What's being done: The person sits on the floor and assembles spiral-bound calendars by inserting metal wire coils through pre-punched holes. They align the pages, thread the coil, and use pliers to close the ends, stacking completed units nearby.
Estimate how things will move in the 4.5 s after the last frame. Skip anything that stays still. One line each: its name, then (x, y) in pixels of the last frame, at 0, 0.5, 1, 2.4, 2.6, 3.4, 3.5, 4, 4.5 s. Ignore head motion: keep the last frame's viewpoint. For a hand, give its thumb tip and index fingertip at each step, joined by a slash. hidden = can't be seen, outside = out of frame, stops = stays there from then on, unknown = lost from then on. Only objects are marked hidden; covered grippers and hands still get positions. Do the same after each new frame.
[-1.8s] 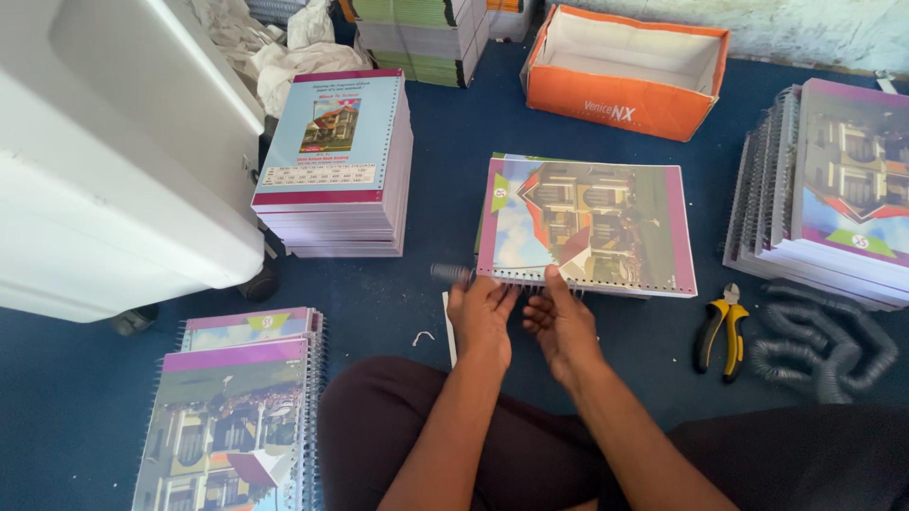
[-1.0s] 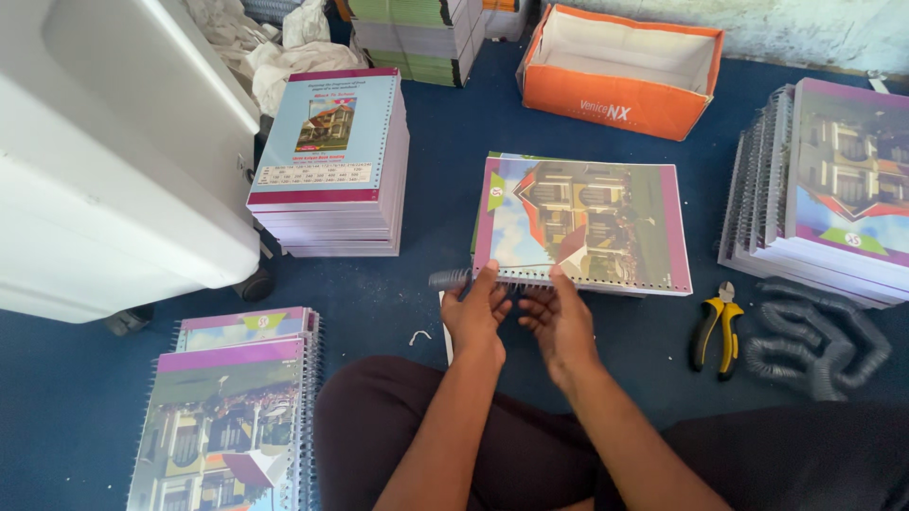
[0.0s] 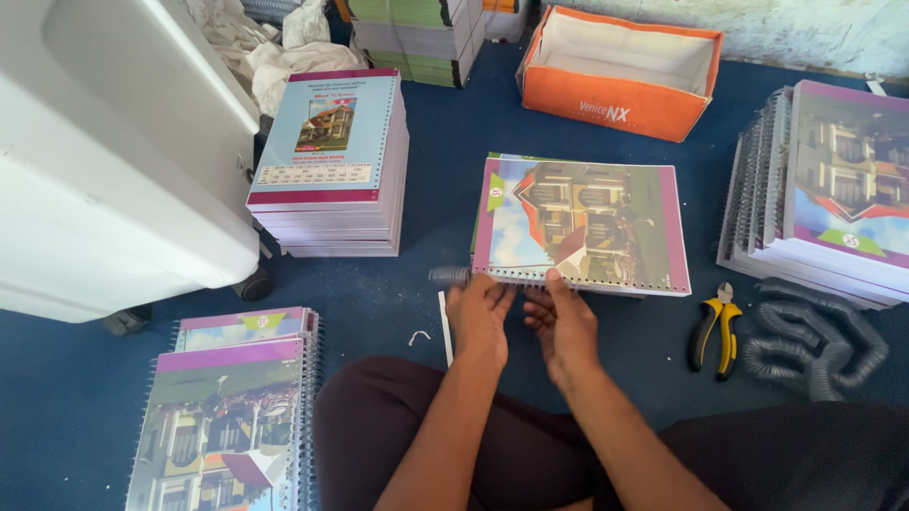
left hand: (490, 274)/(480, 266) (487, 263)/(484, 267) (496, 259)/(494, 273) (486, 278)/(481, 271) (491, 272)/(478, 270) (492, 261)/(472, 272) (488, 259)/(476, 272) (516, 270)/(489, 269) (494, 266)/(471, 269)
right hand: (554, 274)/(543, 279) (541, 281)/(543, 275) (541, 285)/(538, 273) (589, 274)/(553, 282) (575, 271)/(548, 275) (552, 278)/(540, 271) (546, 281)/(544, 271) (557, 279)/(550, 276) (577, 271)/(554, 280)

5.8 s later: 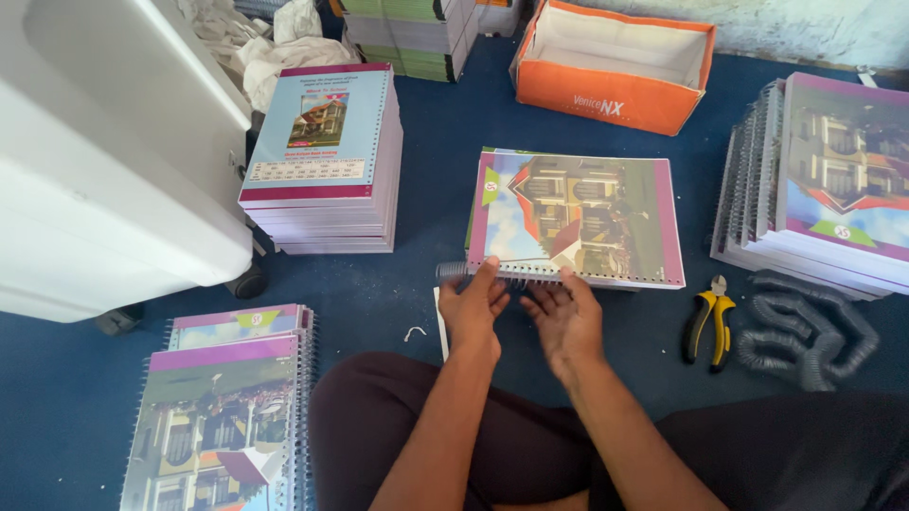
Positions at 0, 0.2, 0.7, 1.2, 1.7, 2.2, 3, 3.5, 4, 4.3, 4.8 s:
left hand: (493, 262)/(476, 267) (482, 261)/(473, 267) (486, 258)/(458, 272) (480, 260)/(454, 270) (515, 269)/(488, 263) (483, 268)/(468, 265) (492, 265)/(471, 264) (491, 265)/(477, 260) (479, 265)/(468, 263) (484, 266)/(460, 266) (481, 265)/(460, 260)
right hand: (572, 271)/(554, 267) (556, 272)/(554, 269) (551, 275)/(549, 266) (560, 269)/(549, 269) (567, 267)/(548, 274) (587, 271)/(558, 279) (604, 270)/(569, 273) (598, 268)/(565, 280) (567, 269)/(562, 271) (569, 266)/(552, 271) (561, 264)/(551, 276)

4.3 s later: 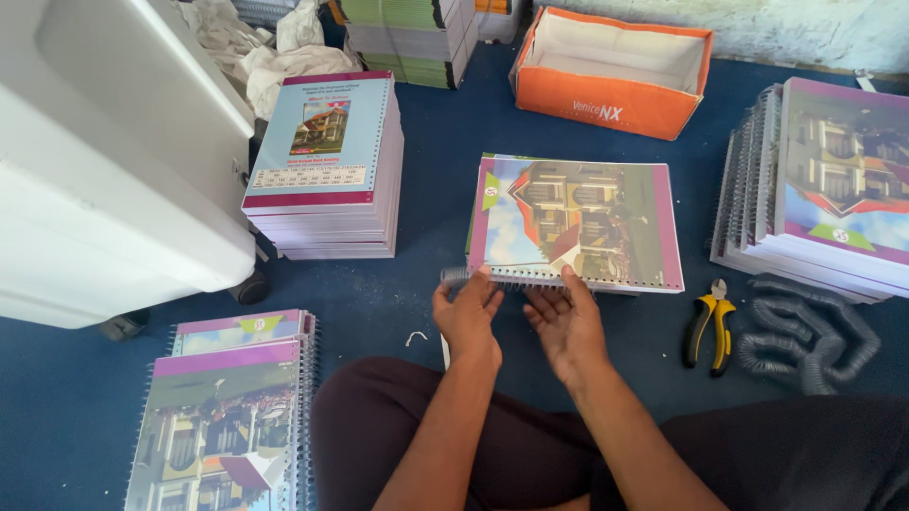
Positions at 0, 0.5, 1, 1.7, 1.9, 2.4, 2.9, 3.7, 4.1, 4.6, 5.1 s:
left hand: (484, 272)/(461, 272) (481, 271)/(460, 266) (485, 265)/(460, 277) (481, 273)/(461, 268) (483, 267)/(461, 274) (516, 277)/(496, 267) (513, 278)/(502, 269) (494, 265)/(479, 270) (510, 272)/(485, 271) (484, 272)/(462, 272) (529, 279)/(501, 263)
right hand: (568, 272)/(552, 277) (560, 270)/(551, 282) (565, 277)/(565, 279) (557, 275)/(557, 282) (561, 276)/(548, 280) (594, 280)/(561, 286) (608, 280)/(579, 281) (598, 277)/(583, 275) (589, 271)/(568, 274) (571, 270)/(562, 279) (567, 274)/(568, 277)

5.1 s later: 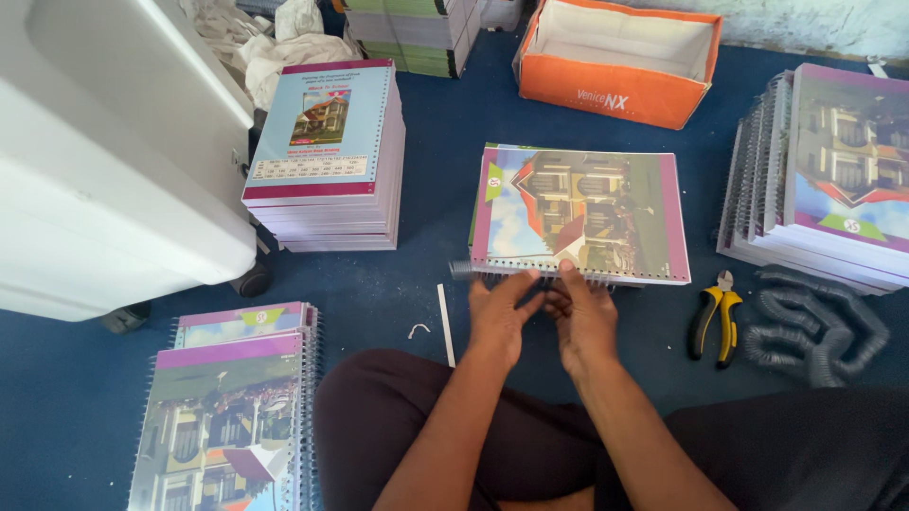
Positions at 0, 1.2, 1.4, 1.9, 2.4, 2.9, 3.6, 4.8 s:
left hand: (529, 271)/(501, 256) (494, 260)/(481, 262) (516, 268)/(489, 265) (484, 265)/(472, 264) (487, 260)/(462, 265) (530, 271)/(513, 261) (494, 262)/(494, 269) (488, 261)/(486, 262)
right hand: (567, 266)/(569, 270) (579, 267)/(585, 271) (589, 265)/(581, 272) (615, 267)/(586, 278) (616, 263)/(588, 268) (592, 261)/(574, 272) (579, 268)/(569, 262) (589, 274)/(584, 267)

